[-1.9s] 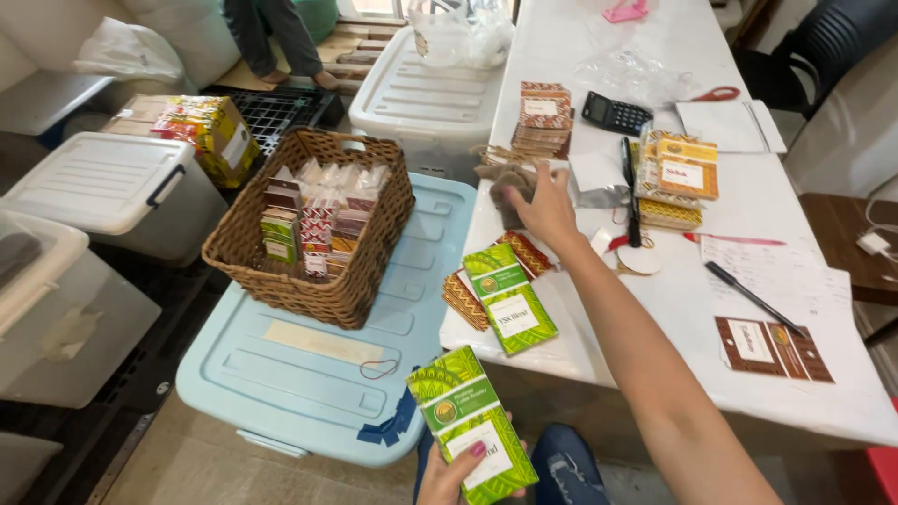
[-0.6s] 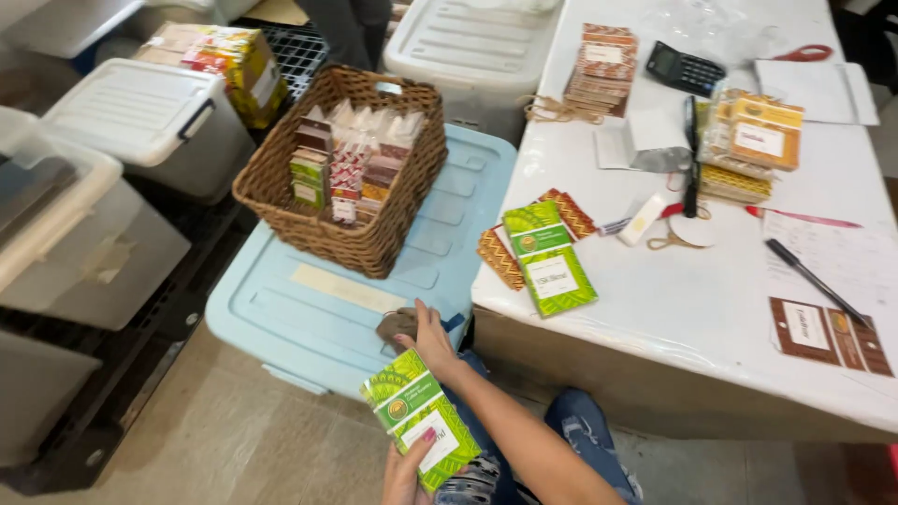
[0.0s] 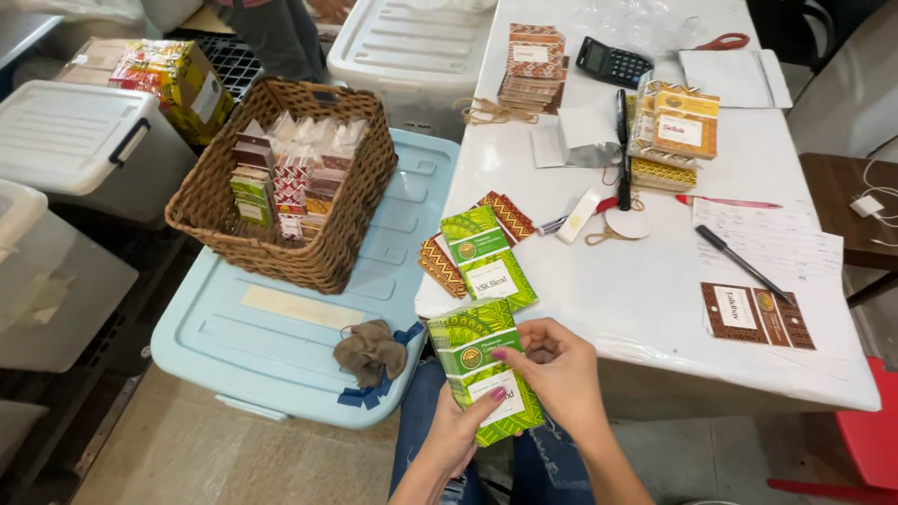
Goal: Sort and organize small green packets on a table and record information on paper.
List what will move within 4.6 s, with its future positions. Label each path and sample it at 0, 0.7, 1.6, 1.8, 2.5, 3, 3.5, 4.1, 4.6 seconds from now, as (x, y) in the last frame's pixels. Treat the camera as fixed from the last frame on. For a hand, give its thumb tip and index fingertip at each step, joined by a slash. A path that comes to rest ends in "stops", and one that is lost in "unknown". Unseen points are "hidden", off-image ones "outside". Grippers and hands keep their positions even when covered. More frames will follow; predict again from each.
large stack of green packets: (484, 370) (514, 334) (553, 315) (546, 314) (532, 308) (540, 298) (537, 306) (571, 307) (548, 300)
batch of green packets: hidden (572, 323) (630, 280) (630, 280) (627, 309) (633, 340) (623, 309) (638, 277) (638, 277)
left hand: (502, 387)/(500, 361) (538, 361)/(536, 334) (581, 342)/(565, 309) (573, 337)/(561, 309) (548, 330)/(539, 306) (582, 325)/(570, 293) (559, 324)/(546, 299) (592, 333)/(578, 299) (579, 319)/(569, 293)
right hand: (512, 342)/(513, 336) (595, 309)/(591, 314) (584, 315)/(595, 312) (595, 306)/(592, 310) (642, 285)/(642, 287) (619, 295)/(611, 299) (657, 298)/(656, 297) (601, 307)/(604, 315) (635, 296)/(623, 301)

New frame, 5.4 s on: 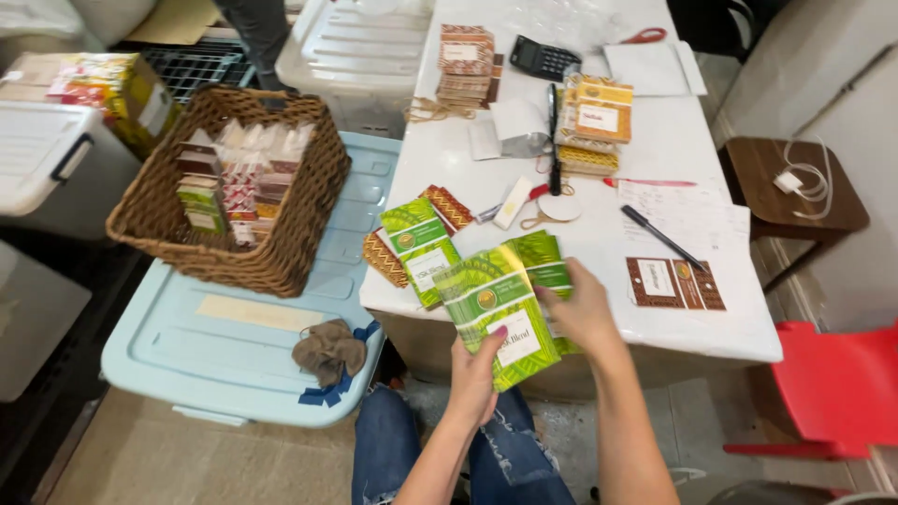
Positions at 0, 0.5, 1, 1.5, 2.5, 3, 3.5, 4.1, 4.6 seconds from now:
large stack of green packets: (498, 317) (449, 363) (439, 377) (405, 387) (282, 489) (280, 464) (278, 440) (381, 440) (384, 426)
batch of green packets: (547, 281) (546, 267) (547, 282) (543, 255) (373, 413) (359, 368) (384, 374) (444, 421) (440, 415)
left hand: (502, 329)/(497, 307) (459, 383)/(449, 360) (446, 390)/(435, 370) (409, 401)/(402, 379) (288, 504)/(284, 484) unknown
right hand: (541, 289)/(541, 266) (558, 275)/(540, 254) (535, 296)/(531, 256) (571, 267)/(553, 259) (350, 386)/(353, 383) (320, 340)/(338, 320) (333, 349)/(362, 336) (426, 359)/(450, 384) (427, 392)/(415, 392)

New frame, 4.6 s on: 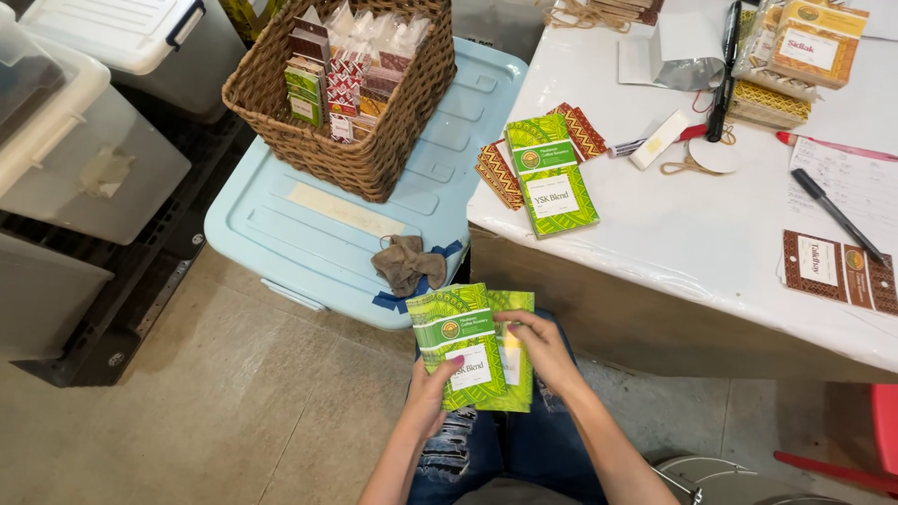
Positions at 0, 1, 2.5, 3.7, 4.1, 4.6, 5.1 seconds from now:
large stack of green packets: (457, 346) (427, 345) (425, 346) (389, 333) (397, 330) (419, 335) (413, 338)
batch of green packets: (514, 351) (532, 352) (487, 353) (506, 345) (498, 345) (486, 343) (485, 347)
left hand: (464, 360)/(461, 341) (431, 358)/(426, 343) (433, 360)/(430, 343) (392, 347)/(390, 331) (400, 337)/(395, 328) (422, 346)/(420, 330) (415, 351)/(414, 330)
right hand: (505, 326)/(491, 322) (534, 328)/(527, 285) (452, 335)/(467, 336) (510, 323)/(518, 277) (506, 326)/(484, 325) (455, 325)/(465, 335) (460, 331)/(462, 335)

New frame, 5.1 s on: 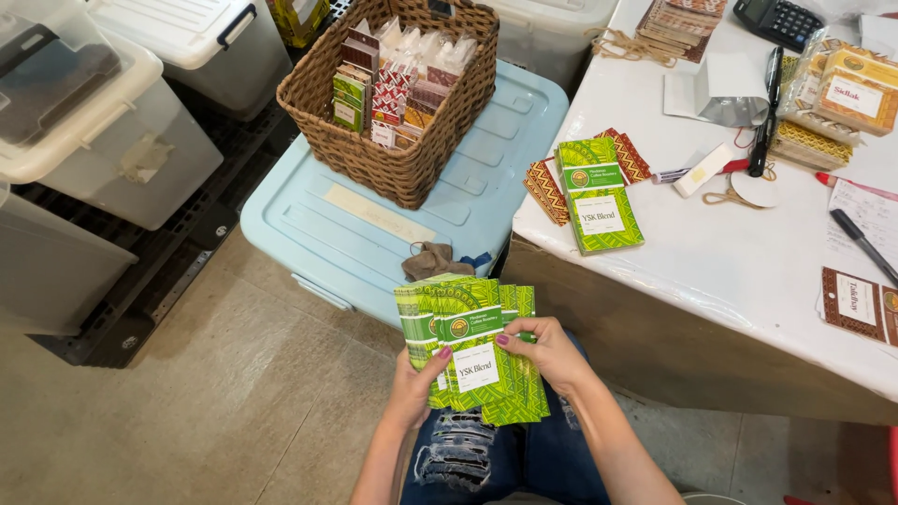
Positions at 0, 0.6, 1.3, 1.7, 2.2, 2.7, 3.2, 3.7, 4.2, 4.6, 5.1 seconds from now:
large stack of green packets: (449, 341) (450, 337) (422, 335) (447, 331) (453, 315) (434, 305) (438, 304) (424, 309) (401, 327) (430, 322) (455, 313)
batch of green packets: (521, 356) (512, 358) (524, 341) (516, 318) (531, 314) (530, 288) (526, 280) (519, 293) (518, 309) (512, 322) (548, 288)
left hand: (452, 353)/(449, 334) (446, 345)/(441, 336) (421, 343)/(412, 327) (451, 340)/(443, 327) (453, 326)/(446, 311) (449, 314)/(433, 300) (459, 314)/(438, 296) (445, 318)/(423, 301) (405, 330)/(393, 319) (441, 332)/(426, 317) (460, 328)/(447, 310)
right hand: (496, 338)/(497, 343) (489, 330)/(492, 341) (529, 324)/(506, 303) (487, 326)/(492, 308) (505, 305)/(508, 315) (502, 303)/(503, 296) (500, 301)/(507, 293) (500, 305)/(503, 311) (527, 298)/(528, 276) (487, 318)/(493, 298) (531, 308)/(540, 314)

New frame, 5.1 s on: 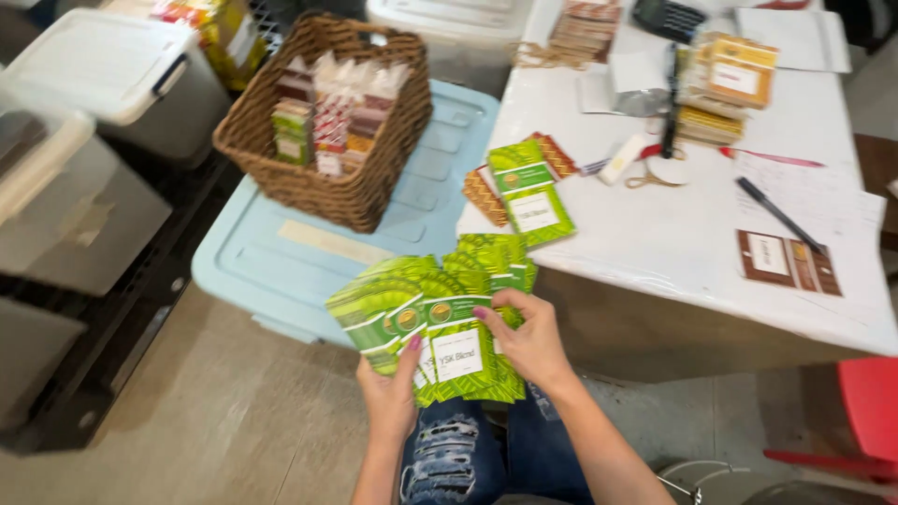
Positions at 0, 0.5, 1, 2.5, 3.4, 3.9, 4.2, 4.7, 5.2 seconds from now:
brown cloth: (399, 282) (399, 282) (399, 282) (399, 282) (399, 282) (399, 282) (393, 283) (382, 284) (360, 268)
large stack of green packets: (410, 325) (567, 139) (666, 131) (605, 146) (572, 64) (476, 177) (372, 265) (364, 384) (385, 355)
batch of green packets: (494, 288) (723, 223) (725, 203) (667, 159) (636, 172) (601, 168) stops
left hand: (416, 339)/(402, 323) (595, 167)/(563, 153) (679, 152)/(657, 137) (615, 148)/(586, 144) (593, 66)/(555, 59) (480, 175)/(458, 165) (379, 272)/(364, 259) (366, 385)/(356, 385) (386, 354)/(377, 347)
right hand: (480, 308)/(491, 314) (718, 225)/(843, 183) (735, 197)/(761, 176) (671, 148)/(660, 143) (634, 163)/(650, 138) (601, 160)/(651, 112) (457, 224)/(457, 220) (417, 293)/(414, 296) (433, 302)/(438, 321)

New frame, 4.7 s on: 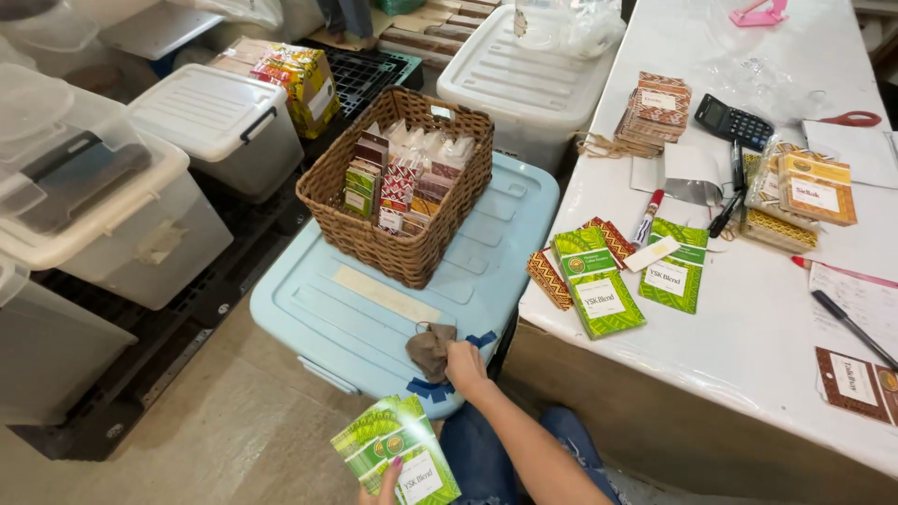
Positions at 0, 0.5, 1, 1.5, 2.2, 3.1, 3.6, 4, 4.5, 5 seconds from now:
large stack of green packets: (396, 452) (424, 425) (454, 399) (427, 396) (418, 402) (411, 413) (390, 415) (386, 417) (386, 417) (402, 415)
small batch of green packets: hidden hidden hidden (509, 397) (471, 392) (471, 406) (506, 387) (502, 396) (490, 391) (468, 404)
left hand: (399, 453)/(387, 450) (426, 425)/(415, 414) (471, 418)/(466, 395) (455, 424)/(443, 398) (447, 412)/(438, 392) (447, 431)/(442, 403) (402, 436)/(394, 408) (398, 439)/(390, 410) (398, 439)/(389, 409) (417, 433)/(410, 407)
right hand: (457, 360)/(455, 362) (479, 377)/(482, 397) (487, 391)/(484, 382) (516, 375)/(524, 356) (480, 378)/(474, 384) (481, 390)/(469, 387) (518, 379)/(505, 361) (516, 383)/(500, 365) (501, 376)/(489, 359) (458, 398)/(450, 384)

